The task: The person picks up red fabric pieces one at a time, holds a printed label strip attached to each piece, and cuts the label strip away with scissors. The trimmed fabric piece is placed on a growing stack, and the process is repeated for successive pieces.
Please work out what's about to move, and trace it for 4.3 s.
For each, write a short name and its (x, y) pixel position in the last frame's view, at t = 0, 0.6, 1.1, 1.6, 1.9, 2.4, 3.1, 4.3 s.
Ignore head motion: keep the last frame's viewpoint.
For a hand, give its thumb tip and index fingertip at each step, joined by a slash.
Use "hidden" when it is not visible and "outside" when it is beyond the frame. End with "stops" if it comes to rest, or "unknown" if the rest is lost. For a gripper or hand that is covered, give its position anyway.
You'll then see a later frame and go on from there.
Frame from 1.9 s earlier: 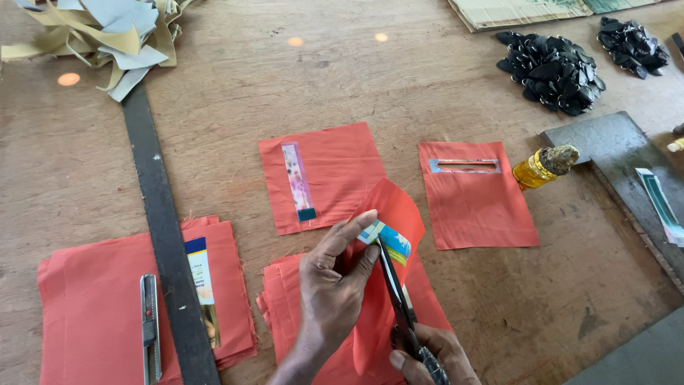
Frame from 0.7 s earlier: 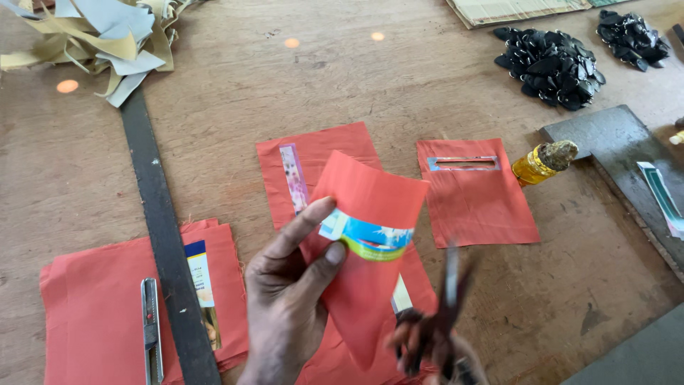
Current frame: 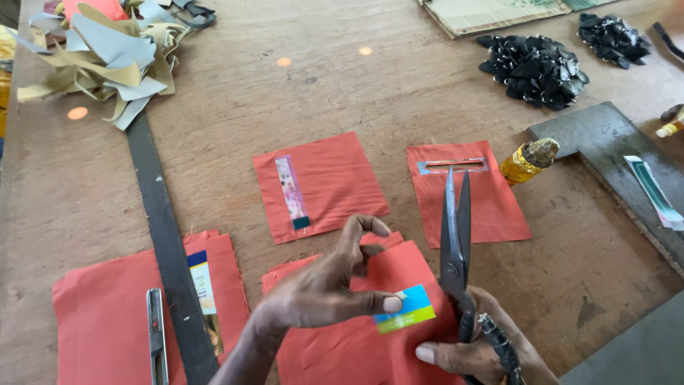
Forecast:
large black scissors: (457, 276) (445, 325) (427, 336) (442, 340) (442, 338) (441, 335) (437, 335) (396, 323)
red fabric with blue-green label: (401, 310) (376, 275) (371, 287) (370, 290) (369, 290) (371, 291) (375, 293) (373, 265)
left hand: (394, 306)/(383, 239) (348, 257)/(353, 234) (355, 272)/(357, 245) (360, 271)/(363, 243) (361, 272)/(364, 244) (364, 271)/(368, 244) (357, 274)/(371, 252) (359, 253)/(344, 221)
right hand: (426, 348)/(436, 285) (449, 369)/(453, 359) (433, 380)/(445, 375) (437, 367)/(447, 361) (441, 365)/(443, 348) (441, 360)/(450, 329) (446, 369)/(466, 359) (388, 366)/(397, 366)

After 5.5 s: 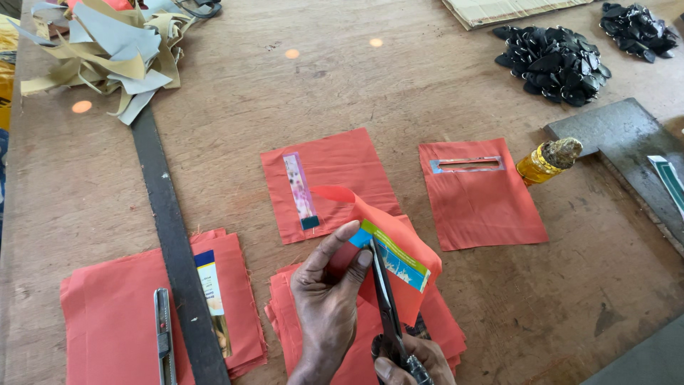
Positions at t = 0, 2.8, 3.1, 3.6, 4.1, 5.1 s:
large black scissors: (393, 335) (422, 342) (449, 331) (470, 309) (465, 308) (461, 279)
red fabric with blue-green label: (387, 265) (333, 188) (326, 188) stops
red fabric with black-cream label: (367, 337) (367, 337) (367, 337) (367, 337) (367, 337) (379, 311)
left hand: (369, 259)/(354, 225) (299, 197)/(279, 161) (338, 239)/(331, 221) (372, 279)/(368, 266) (368, 272)/(363, 266) (374, 277)/(374, 271)
right hand: (380, 366)/(379, 364) (439, 356)/(447, 354) (446, 350)/(455, 348) (460, 336)/(479, 344) (450, 328)/(466, 331) (446, 293)/(477, 301)

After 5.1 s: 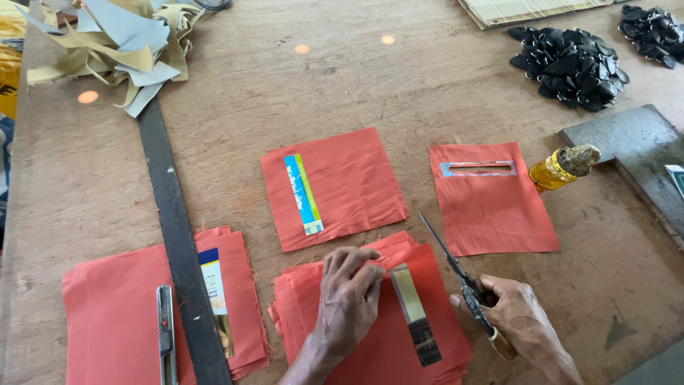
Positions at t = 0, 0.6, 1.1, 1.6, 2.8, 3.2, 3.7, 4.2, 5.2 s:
large black scissors: (466, 283) (463, 293) (457, 306) (457, 315) (452, 358) (459, 356) (458, 354) (462, 351) (472, 350)
red fabric with black-cream label: (385, 315) (378, 302) (373, 307) (363, 376) (362, 333) stops
left hand: (379, 279)/(380, 274) (382, 311)/(389, 289) (381, 322)/(385, 296) (337, 339)/(320, 312) (380, 288)/(389, 260) (384, 294)/(396, 266) (384, 296)/(399, 267) (381, 299)/(401, 273) (385, 300)/(403, 273)
right hand: (451, 298)/(482, 306) (452, 307)/(479, 311) (457, 323)/(470, 306) (461, 332)/(478, 322) outside outside outside/(483, 384) (469, 383)/(470, 369) (473, 378)/(498, 367)

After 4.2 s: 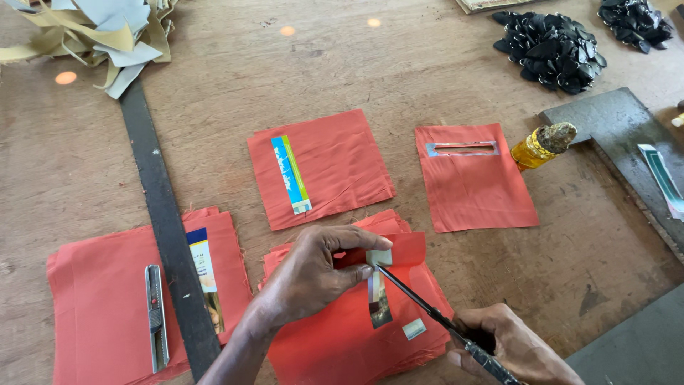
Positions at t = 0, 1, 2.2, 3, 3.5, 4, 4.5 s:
large black scissors: (448, 326) (457, 324) (414, 321) (406, 313) (402, 313) (428, 316) (465, 260)
red fabric with black-cream label: (347, 312) (350, 312) (385, 267) (381, 266) (379, 263) (369, 247) (387, 303)
left hand: (369, 275)/(388, 249) (373, 276)/(390, 250) (377, 252)/(378, 214) (380, 245)/(378, 207) (377, 245)/(375, 205) (355, 250)/(347, 206) (359, 262)/(335, 220)
right hand: (454, 355)/(455, 342) (458, 349)/(481, 339) (416, 362)/(405, 329) (398, 345)/(404, 334) (395, 341)/(404, 327) (411, 361)/(414, 332) (427, 325)/(421, 271)

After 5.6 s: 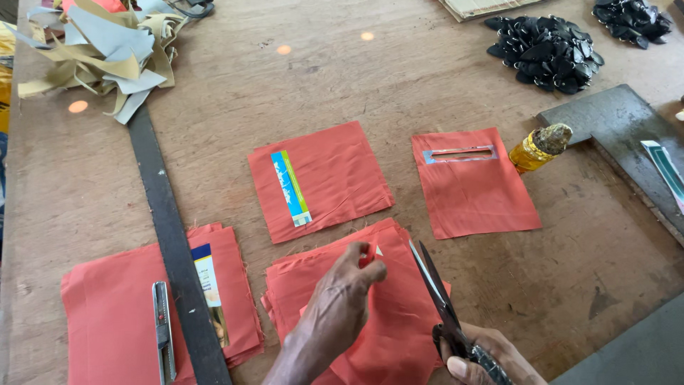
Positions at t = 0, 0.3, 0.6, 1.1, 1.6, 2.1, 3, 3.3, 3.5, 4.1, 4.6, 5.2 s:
large black scissors: (449, 321) (443, 334) (441, 337) (426, 334) (430, 334) (442, 329) (452, 329) (451, 331) (442, 334) (411, 327) (404, 324) (398, 318)
red fabric with black-cream label: (390, 315) (394, 296) (389, 294) (390, 278) (390, 283) (390, 283) (390, 285) (391, 287) (389, 278) (392, 259) stops
left hand: (360, 282)/(381, 259) (362, 263)/(374, 248) (353, 257)/(360, 237) (359, 257)/(363, 233) (363, 266)/(365, 236) (367, 266)/(367, 233) (370, 266)/(370, 234) (370, 269)/(376, 240) (356, 256)/(358, 226) (372, 258)/(359, 224) (369, 257)/(352, 222) (368, 256)/(352, 223)
right hand: (450, 366)/(455, 363) (442, 381)/(447, 369) (447, 382)/(451, 372) (436, 381)/(421, 347) (441, 371)/(435, 335) (437, 360)/(458, 350) (442, 356)/(470, 347) (448, 357)/(462, 342) (447, 376)/(448, 361) (412, 368)/(410, 367) (407, 363)/(400, 355) (391, 356)/(401, 363)

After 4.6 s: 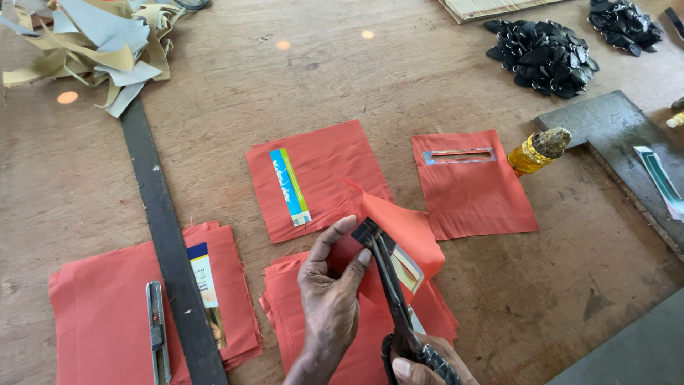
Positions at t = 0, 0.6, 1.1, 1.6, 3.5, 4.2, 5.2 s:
large black scissors: (401, 324) (394, 319) (392, 319) (387, 323) (418, 330) (461, 301) (444, 307)
red fabric with black-cream label: (390, 257) (391, 257) (394, 258) (393, 255) (328, 179) (318, 176) (318, 176)
red fabric with white-pink label: (369, 332) (369, 332) (369, 332) (369, 332) (369, 332) (367, 303) (386, 332)
left hand: (367, 257)/(351, 222) (366, 256)/(351, 222) (367, 257)/(353, 224) (368, 258)/(354, 225) (284, 185)/(278, 143) (358, 272)/(363, 260) (380, 321)/(369, 298)
right hand: (403, 363)/(396, 355) (387, 357)/(397, 363) (382, 351)/(392, 354) (374, 355)/(377, 354) (411, 360)/(414, 357) (446, 321)/(469, 323) (450, 323)/(468, 318)

